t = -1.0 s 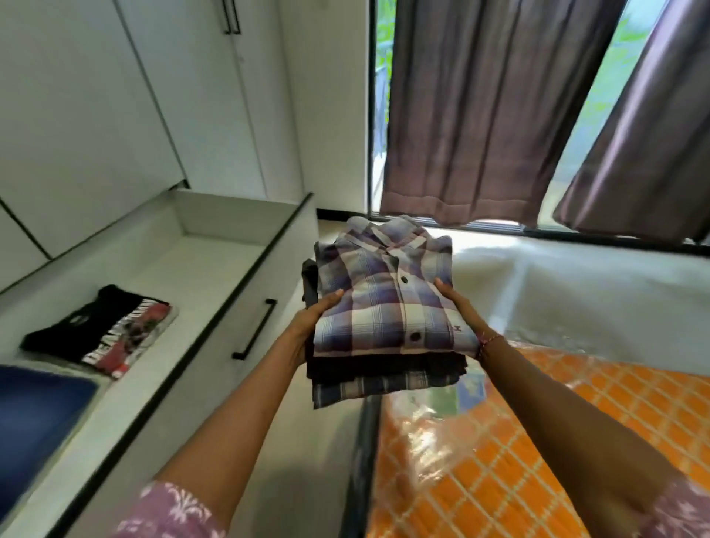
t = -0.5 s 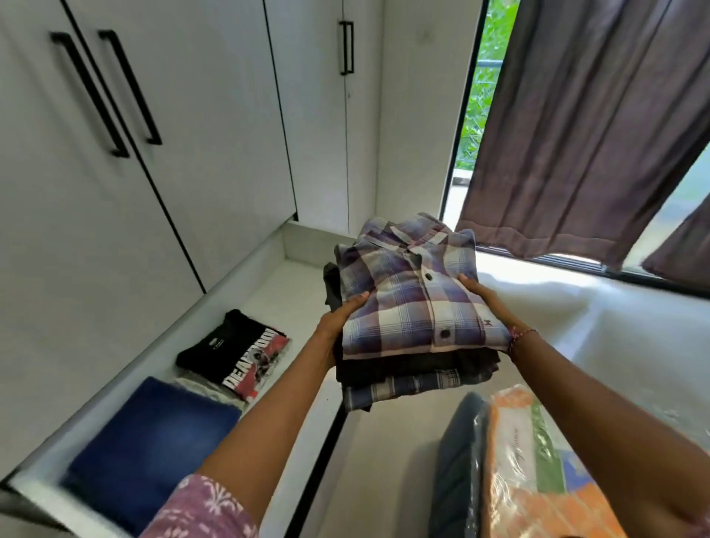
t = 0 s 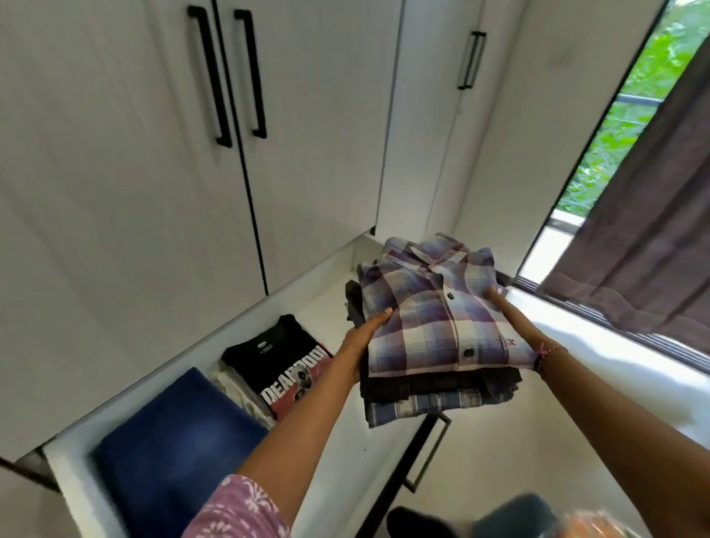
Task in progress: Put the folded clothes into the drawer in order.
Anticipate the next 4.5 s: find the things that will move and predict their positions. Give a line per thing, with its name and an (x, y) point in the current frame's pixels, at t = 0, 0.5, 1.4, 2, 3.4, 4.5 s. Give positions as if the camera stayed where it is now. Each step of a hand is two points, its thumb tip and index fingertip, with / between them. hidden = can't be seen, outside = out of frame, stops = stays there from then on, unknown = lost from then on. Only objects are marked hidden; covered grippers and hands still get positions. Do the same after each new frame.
stack of folded shirts with plaid top: (438, 324) (369, 292) (352, 299) (352, 299) hidden hidden
wide white drawer with black handle: (327, 427) (327, 427) (327, 427) (327, 427) (249, 353) (233, 356)
left hand: (393, 312)/(390, 323) (355, 294)/(351, 302) (400, 373)/(377, 347) outside/(339, 497) (245, 389)/(221, 357) (187, 362)/(196, 316)
right hand: (479, 285)/(470, 299) (379, 266)/(380, 273) (382, 323)/(392, 305) (354, 468)/(382, 423) (234, 352)/(264, 328) (237, 297)/(247, 311)

